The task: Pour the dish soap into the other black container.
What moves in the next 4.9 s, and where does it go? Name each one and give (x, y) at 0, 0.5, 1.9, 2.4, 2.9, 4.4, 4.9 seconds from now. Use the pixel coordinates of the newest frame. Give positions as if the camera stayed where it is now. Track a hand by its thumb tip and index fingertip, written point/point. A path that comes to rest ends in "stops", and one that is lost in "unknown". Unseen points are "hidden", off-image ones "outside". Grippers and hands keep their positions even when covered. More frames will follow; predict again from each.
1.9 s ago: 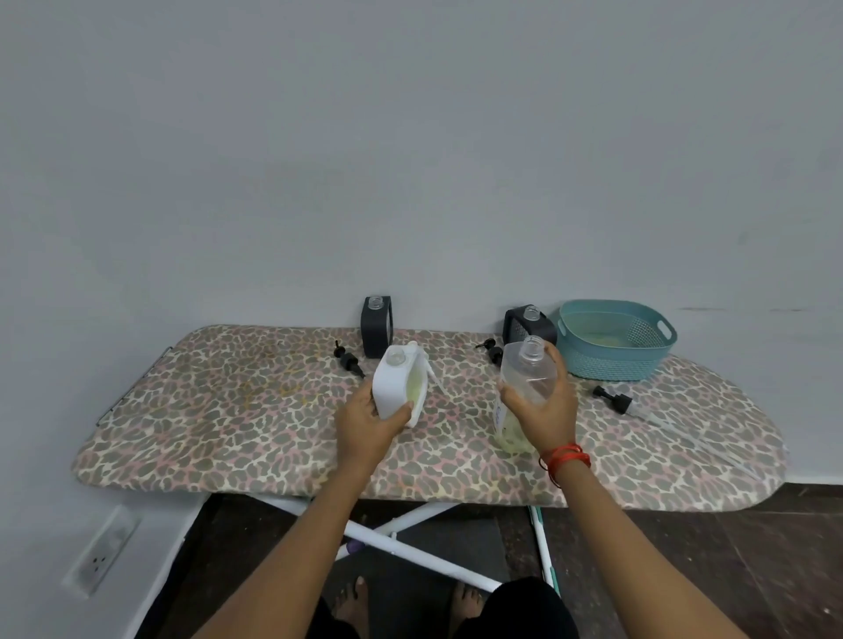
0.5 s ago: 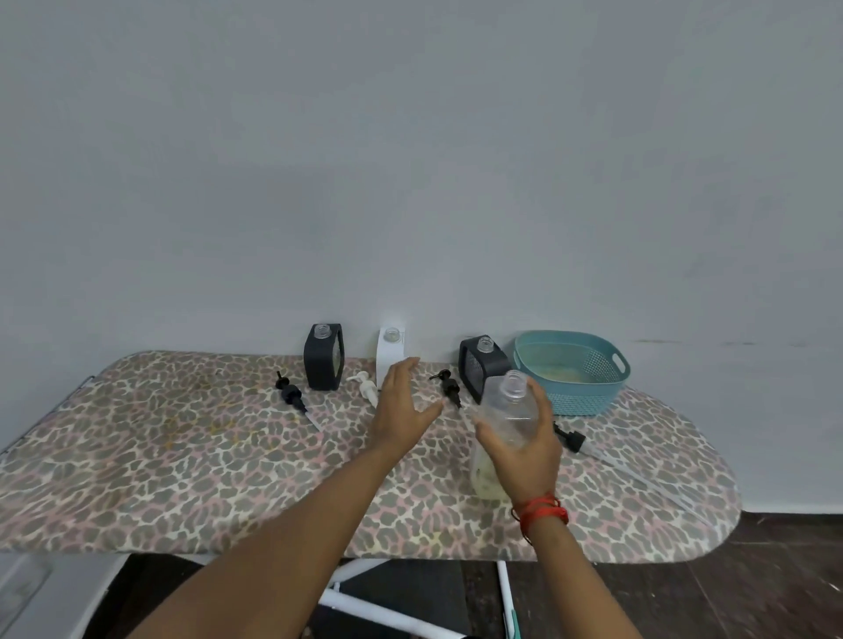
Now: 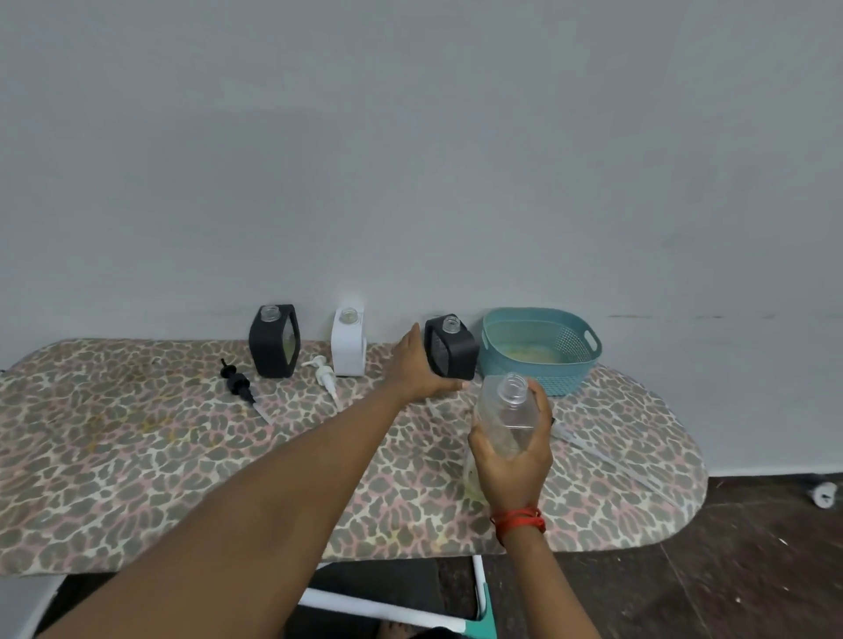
clear dish soap bottle: (502, 428) (501, 426) (382, 413) (378, 406) (383, 385) (371, 354) (342, 340)
black container: (450, 348) (456, 340) (262, 451) (260, 453) (262, 453) (260, 453) (256, 454)
left hand: (466, 385)/(421, 331) (479, 369)/(435, 316) (286, 496)/(244, 418) (284, 496)/(246, 419) (286, 495)/(249, 419) (287, 495)/(244, 420) (283, 497)/(238, 416)
right hand: (476, 423)/(532, 379) (474, 421)/(529, 382) (359, 445)/(356, 368) (357, 444)/(334, 370) (372, 442)/(331, 373) (379, 394)/(310, 375) (331, 375)/(283, 373)

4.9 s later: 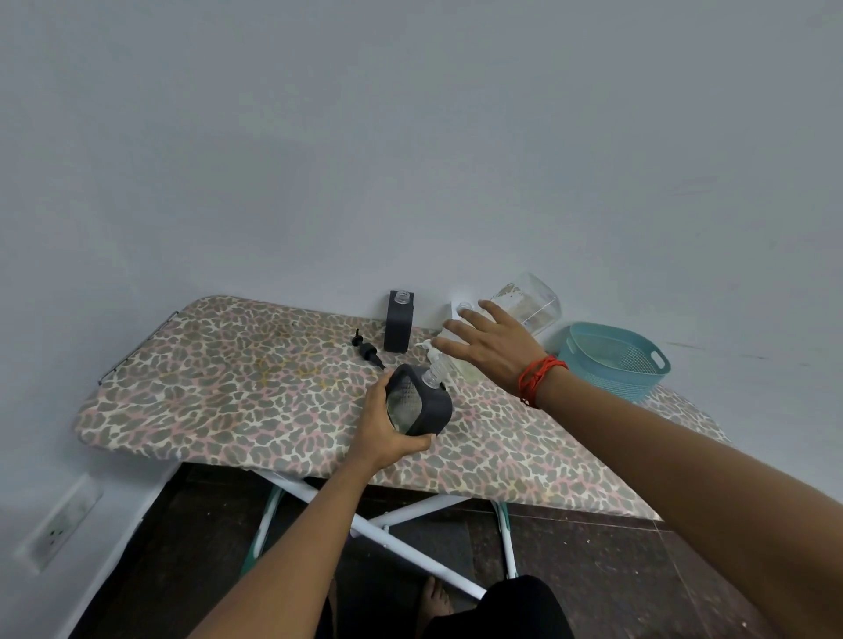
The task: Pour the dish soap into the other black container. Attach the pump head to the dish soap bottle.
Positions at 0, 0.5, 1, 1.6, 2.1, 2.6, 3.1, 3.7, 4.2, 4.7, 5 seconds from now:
clear dish soap bottle: (501, 323) (479, 309) (471, 306) (471, 301) (468, 306) (488, 318) (568, 383) (582, 404) (603, 408) stops
black container: (419, 402) (411, 400) (411, 398) (410, 399) (410, 399) (410, 399) (412, 398) (421, 401) (467, 389) (546, 343) (536, 339)
left hand: (431, 439)/(393, 373) (434, 438)/(385, 377) (434, 437)/(381, 380) (433, 437)/(381, 379) (433, 437)/(381, 379) (434, 436)/(381, 378) (438, 434)/(387, 377) (441, 443)/(412, 392) (486, 420)/(469, 408) (559, 368)/(541, 350) (548, 360)/(528, 341)
right hand: (487, 349)/(448, 342) (454, 339)/(420, 334) (449, 340)/(416, 333) (447, 335)/(413, 328) (445, 342)/(411, 333) (454, 341)/(419, 325) (541, 368)/(584, 335) (550, 421)/(593, 390) (572, 420)/(611, 399) (574, 422)/(621, 396) (576, 425)/(627, 399)

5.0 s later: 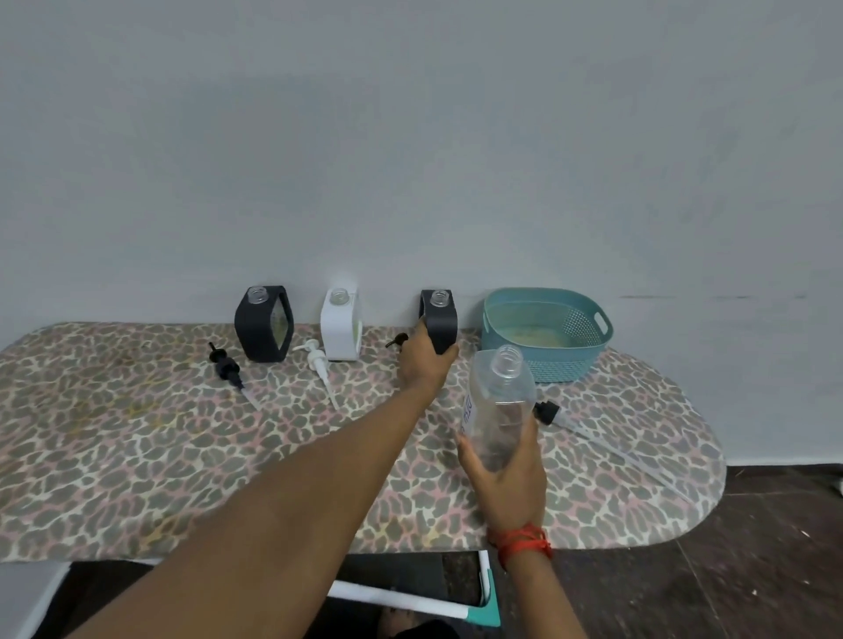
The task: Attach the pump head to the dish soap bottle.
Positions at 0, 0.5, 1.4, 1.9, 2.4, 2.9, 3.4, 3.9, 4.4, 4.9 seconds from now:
clear dish soap bottle: (498, 408) (494, 408) (348, 414) (348, 414) (346, 409) (343, 410) (339, 412) stops
black pump head with long tube: (547, 412) (547, 412) (547, 412) (504, 409) (387, 180) (333, 130) (332, 342) (317, 345) (309, 353) (324, 351)
left hand: (456, 345)/(434, 323) (408, 377)/(385, 352) (369, 480)/(346, 422) (369, 476)/(344, 421) (363, 466)/(339, 413) stops
right hand: (459, 441)/(529, 395) (454, 439)/(516, 395) (481, 392)/(509, 378) (513, 418)/(510, 407) (388, 189)/(384, 151) (341, 138)/(328, 84) (334, 354)/(337, 329) (286, 363)/(346, 323) (268, 360)/(309, 328) (299, 355)/(345, 326)

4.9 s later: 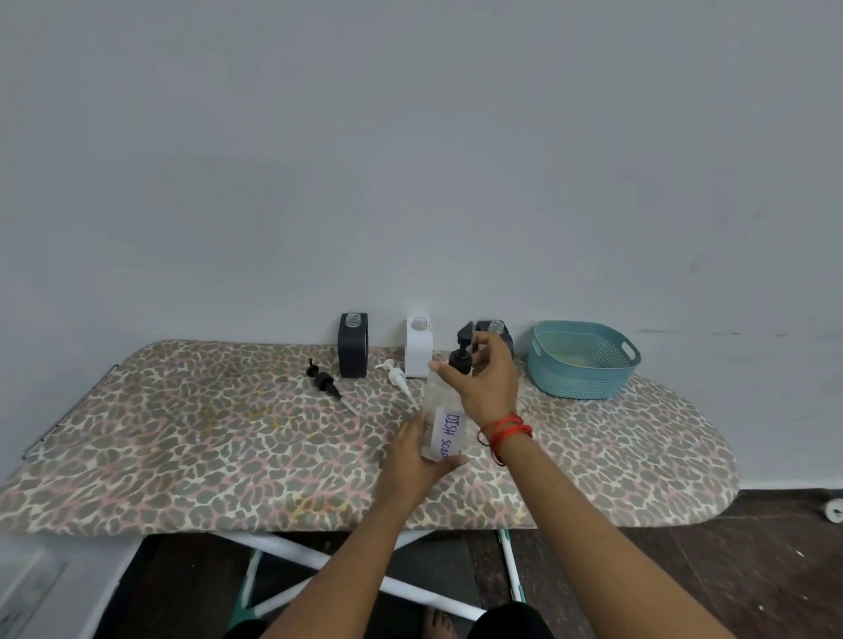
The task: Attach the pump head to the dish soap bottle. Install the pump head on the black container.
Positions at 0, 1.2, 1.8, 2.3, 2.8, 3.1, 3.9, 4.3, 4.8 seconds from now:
clear dish soap bottle: (445, 414) (439, 409) (298, 366) (240, 345) stops
black container: (353, 345) (353, 345) (353, 345) (353, 345) (353, 345) (353, 345) (351, 343) (352, 338) (313, 407)
black pump head with long tube: (461, 358) (443, 355) (292, 310) (230, 294) stops
left hand: (471, 454)/(438, 418) (473, 436)/(427, 410) (333, 392)/(285, 381) (275, 371)/(233, 363) (258, 389)/(208, 384) (327, 433)/(313, 412) (326, 435)/(317, 423) (328, 429)/(312, 412) (344, 439)/(279, 382)
right hand: (431, 363)/(463, 342) (414, 361)/(446, 341) (411, 438)/(412, 442) (411, 436)/(413, 440) (407, 433)/(412, 440) (414, 423)/(418, 440) (337, 340)/(358, 343) (342, 332)/(357, 337) (315, 415)/(322, 402)

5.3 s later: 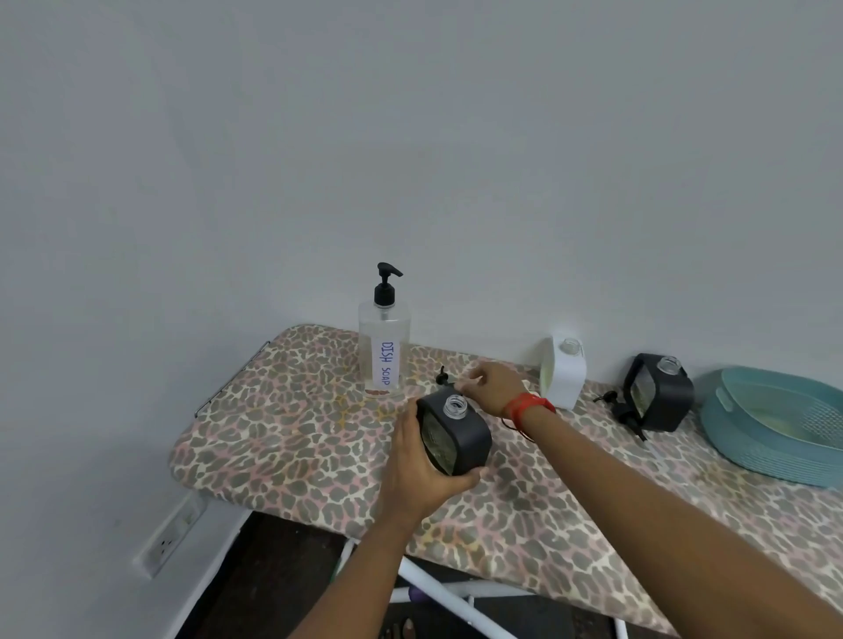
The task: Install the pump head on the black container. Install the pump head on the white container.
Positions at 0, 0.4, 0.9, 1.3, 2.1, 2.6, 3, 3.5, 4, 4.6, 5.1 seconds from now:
black container: (453, 431) (460, 430) (457, 432) (457, 432) (457, 432) (456, 433) (452, 433) (447, 434) (452, 431) (456, 421) (472, 380)
small black pump head: (447, 381) (459, 374) (509, 332) (469, 387) (467, 396) (465, 395) (465, 393) (460, 394) (458, 396) (460, 387) (477, 346)
left hand: (483, 470)/(416, 400) (485, 467)/(420, 392) (483, 470)/(426, 401) (483, 472)/(425, 401) (483, 475)/(424, 401) (482, 476)/(424, 401) (479, 476)/(424, 400) (479, 474)/(427, 400) (480, 478)/(431, 403) (466, 470)/(444, 419) (475, 419)/(458, 389)
right hand: (460, 385)/(470, 387) (458, 387)/(467, 394) (500, 337)/(509, 320) (460, 400)/(465, 385) (466, 410)/(483, 367) (457, 414)/(464, 379) (434, 401)/(452, 383) (428, 398)/(462, 408) (461, 387)/(463, 374) (535, 427)/(527, 437) (553, 473)/(560, 485)

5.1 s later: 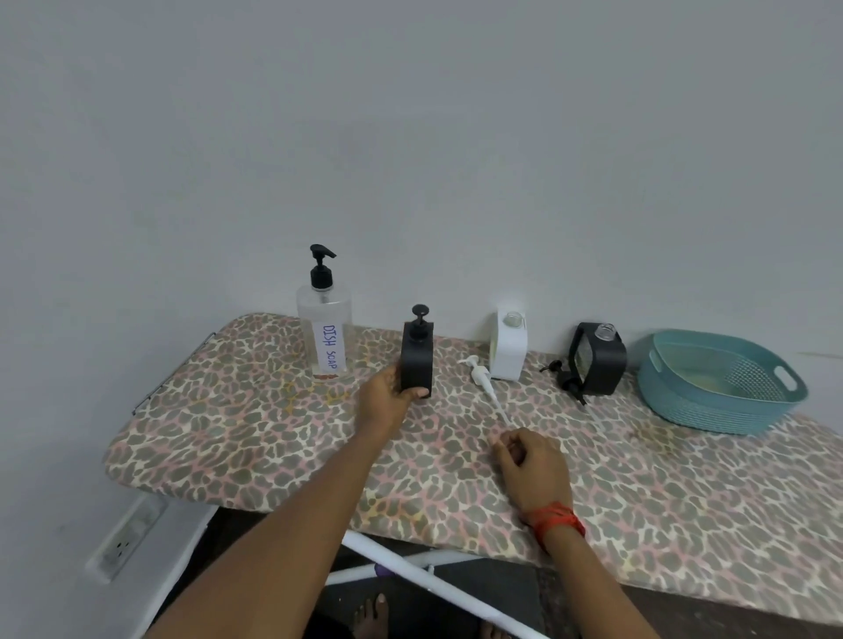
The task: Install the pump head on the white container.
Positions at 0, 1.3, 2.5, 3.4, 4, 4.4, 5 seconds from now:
white container: (508, 345) (508, 342) (432, 414) stops
black container: (416, 358) (418, 335) stops
small black pump head: (419, 324) (422, 299) stops
white pump head: (481, 375) (481, 375) (480, 367) (466, 306) (454, 329) (440, 377) (439, 372)
left hand: (421, 396)/(405, 368) (435, 431)/(427, 406) (461, 453)/(405, 383) (463, 453)/(404, 382) (462, 453)/(404, 381) (456, 457)/(402, 379) (459, 442)/(412, 386)
right hand: (495, 442)/(502, 452) (489, 336)/(517, 340) (468, 366)/(487, 363) (452, 324)/(457, 308) (444, 347)/(444, 331) (430, 398)/(435, 379) (419, 392)/(447, 350)

